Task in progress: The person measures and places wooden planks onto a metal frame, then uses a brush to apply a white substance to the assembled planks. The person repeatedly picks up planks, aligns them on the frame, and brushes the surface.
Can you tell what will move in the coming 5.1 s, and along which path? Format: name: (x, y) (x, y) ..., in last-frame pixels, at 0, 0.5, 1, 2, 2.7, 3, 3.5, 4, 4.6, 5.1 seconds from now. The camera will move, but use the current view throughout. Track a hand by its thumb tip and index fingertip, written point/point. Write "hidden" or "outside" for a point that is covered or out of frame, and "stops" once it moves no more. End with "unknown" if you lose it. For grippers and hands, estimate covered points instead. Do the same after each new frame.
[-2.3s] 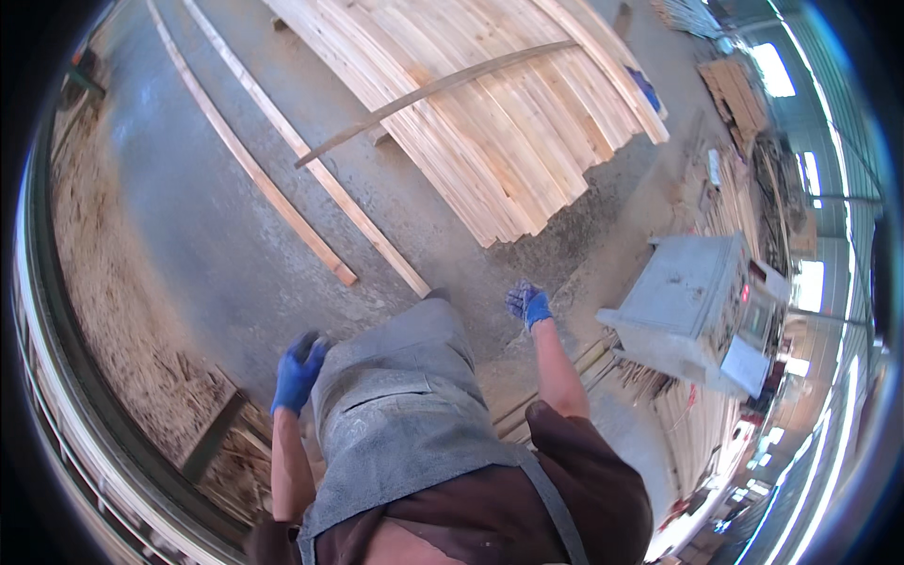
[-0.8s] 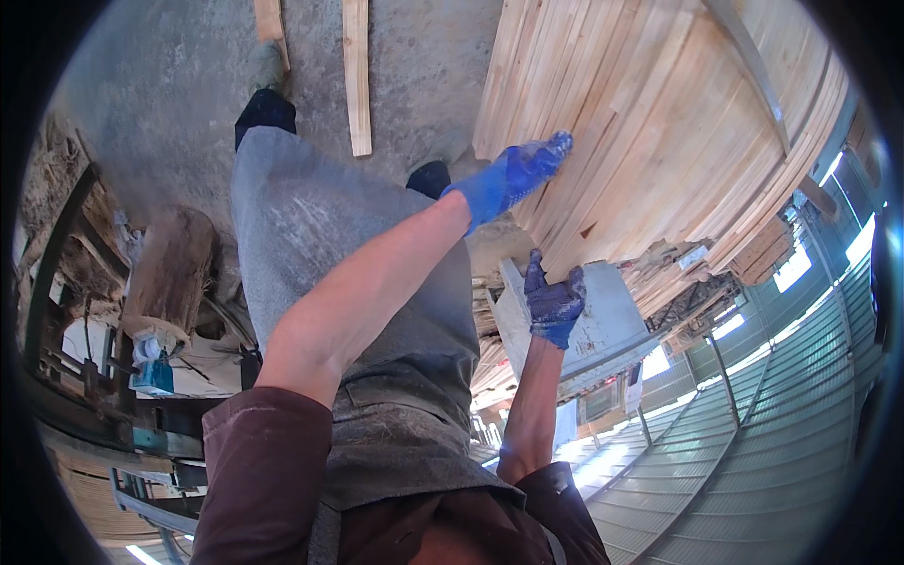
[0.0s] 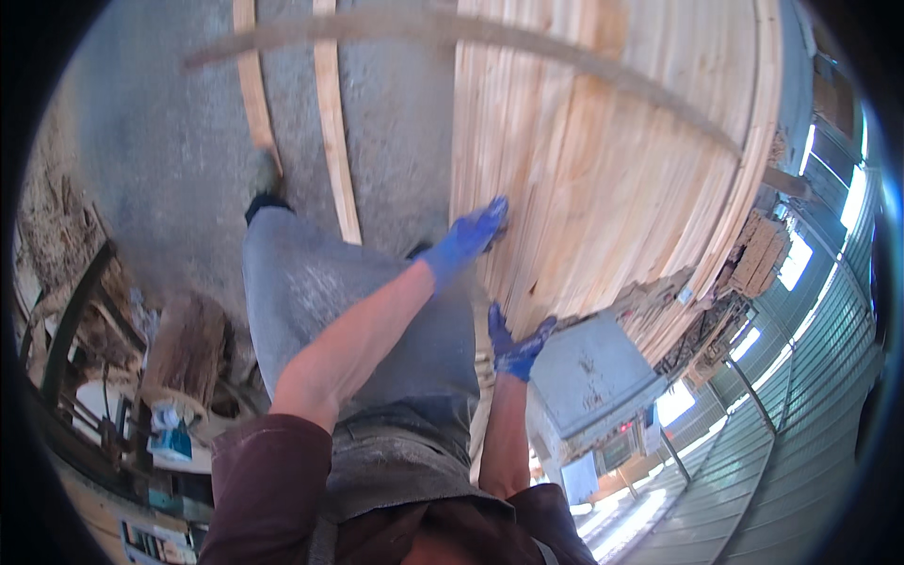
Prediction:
bundle of long wooden planks: (544, 127) outside hidden hidden hidden hidden hidden hidden hidden hidden
left hand: (500, 202)/(507, 215) (499, 197)/(505, 215) (508, 162)/(516, 176) (339, 182)/(377, 193) (111, 370)/(132, 359) (98, 465)/(113, 451) unknown
right hand: (556, 317)/(533, 301) (542, 308)/(521, 291) (540, 268)/(515, 251) (362, 295)/(383, 263) (251, 246)/(247, 258) unknown

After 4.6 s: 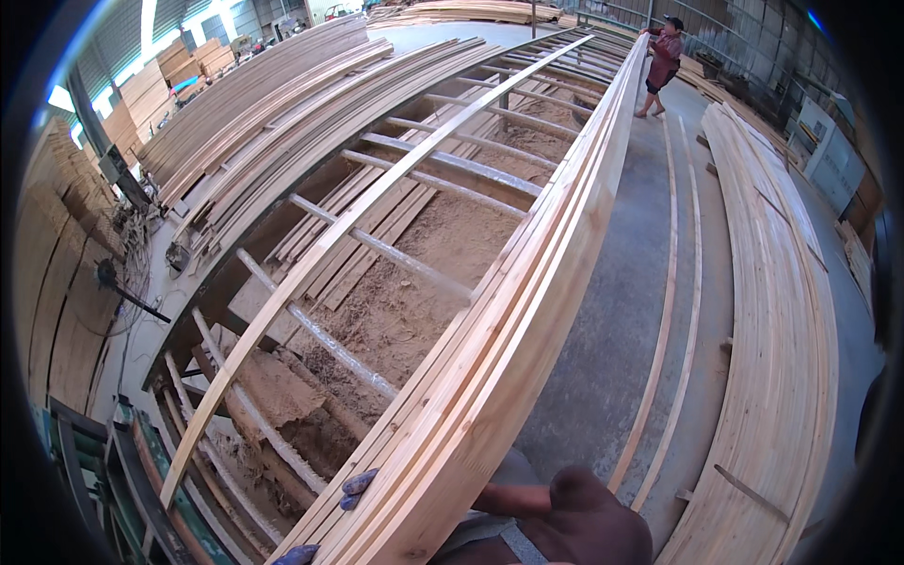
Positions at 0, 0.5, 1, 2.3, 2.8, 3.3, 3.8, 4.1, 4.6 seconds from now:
bundle of long wooden planks: (558, 275) (483, 232) (434, 259) (308, 461) (338, 413) (303, 393) (307, 393) (307, 393) (395, 301)
left hand: outside/(313, 550) (269, 487)/(276, 492) (287, 433)/(288, 454) (324, 412)/(319, 417) (302, 514)/(284, 518) outside (299, 522)/(273, 535) (302, 523)/(272, 533) (310, 526)/(284, 530)
right hand: (436, 478)/(397, 478) (382, 442)/(363, 436) (346, 422)/(352, 441) (319, 377)/(319, 360) (334, 421)/(333, 415) (306, 389)/(291, 379) (356, 436)/(354, 437) (365, 441)/(358, 439) (324, 379)/(344, 370)

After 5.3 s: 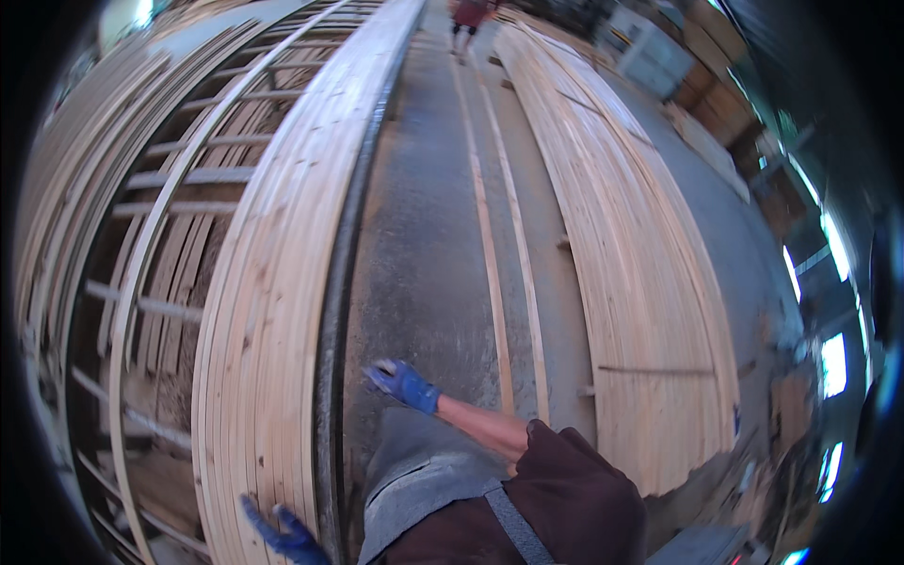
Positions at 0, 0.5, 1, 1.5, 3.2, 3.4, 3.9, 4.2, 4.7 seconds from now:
thin wooden spacer stick: (657, 371) (657, 371) (685, 380) (630, 407) (553, 183) (544, 181) (541, 156) (548, 137) (543, 129)
thin wooden spacer stick: (593, 112) (593, 112) (593, 112) (593, 112) (593, 112) (586, 105) (563, 71) (526, 48) (500, 46)
left hand: (278, 521)/(255, 512) (427, 379)/(421, 377) (522, 303)/(516, 304) (585, 325)/(582, 327) (543, 94)/(541, 90) (545, 98)/(540, 95) (534, 69)/(528, 69) (458, 39)/(452, 38) (414, 28)/(411, 29)
right hand: (362, 373)/(361, 374) (600, 380)/(591, 388) (656, 381)/(646, 379) (494, 454)/(504, 459) (510, 173)/(508, 177) (479, 138)/(476, 141) (466, 122)/(463, 124) (491, 114)/(489, 114) (487, 106)/(485, 106)

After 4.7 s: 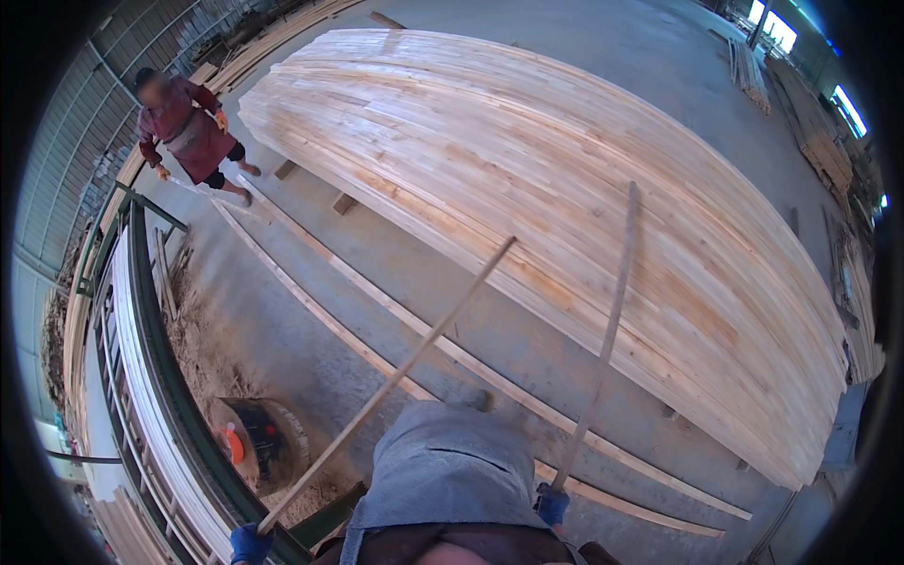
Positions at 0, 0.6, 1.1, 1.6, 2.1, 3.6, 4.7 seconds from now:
thin wooden spacer stick: (607, 346) (583, 325) (584, 338) (592, 351) (619, 442) hidden hidden
thin wooden spacer stick: (391, 383) (536, 350) (563, 343) (592, 352) (637, 461) hidden hidden
thin wooden spacer stick: (565, 36) (565, 36) (565, 36) (440, 186) (591, 128) hidden hidden
left hand: (271, 533)/(270, 532) (508, 448)/(508, 461) (497, 507)/(492, 498) (362, 226)/(351, 208) (456, 223)/(446, 231) unknown
right hand: (544, 486)/(543, 491) (553, 397)/(546, 397) (511, 478)/(510, 479) (513, 520)/(521, 519) outside/(541, 559) unknown

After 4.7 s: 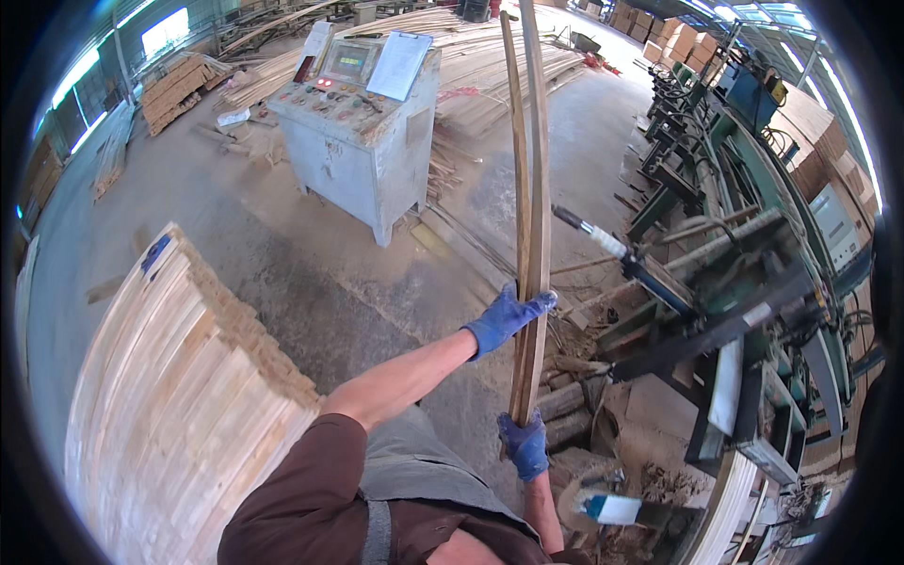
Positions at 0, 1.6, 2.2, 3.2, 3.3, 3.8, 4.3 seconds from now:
teal glue applicator with handle: (613, 508) (613, 508) (613, 508) (613, 508) (613, 508) (587, 512) outside
left hand: (551, 295)/(544, 291) (405, 250)/(415, 260) (389, 356)/(393, 359) (531, 453)/(521, 460) (489, 447)/(482, 453) (380, 540)/(376, 542) (482, 527)/(479, 532)
right hand: (502, 420)/(507, 423) (462, 208)/(464, 213) (252, 330)/(258, 333) (580, 556)/(587, 558) (589, 545)/(592, 547) (574, 525)/(573, 527) outside

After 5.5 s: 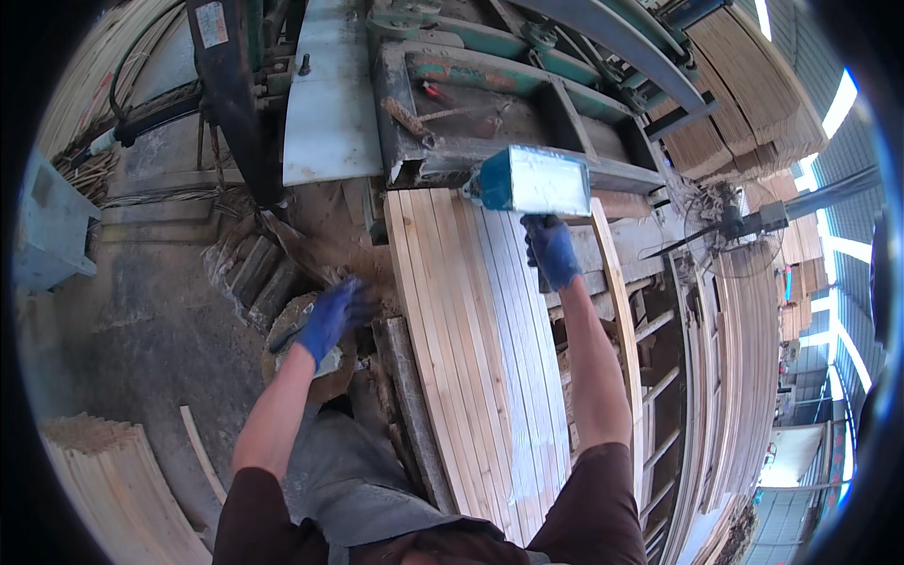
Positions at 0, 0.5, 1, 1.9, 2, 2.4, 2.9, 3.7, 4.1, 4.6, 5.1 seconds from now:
teal glue applicator with handle: (534, 184) (553, 432) (467, 167) (446, 177) (449, 173) (504, 395) (502, 168) (586, 507) outside outside outside
left hand: (351, 278)/(368, 284) (377, 229)/(416, 232) (379, 235)/(423, 241) (366, 247)/(415, 254) (371, 247)/(418, 256) (363, 239)/(409, 248) (363, 251)/(413, 269) outside outside outside outside
right hand: (528, 213)/(525, 226) (550, 465)/(549, 447) (465, 203)/(471, 224) (433, 214)/(434, 237) (435, 212)/(442, 231) (500, 424)/(503, 428) (499, 202)/(498, 214) (572, 526)/(570, 515) outside outside outside

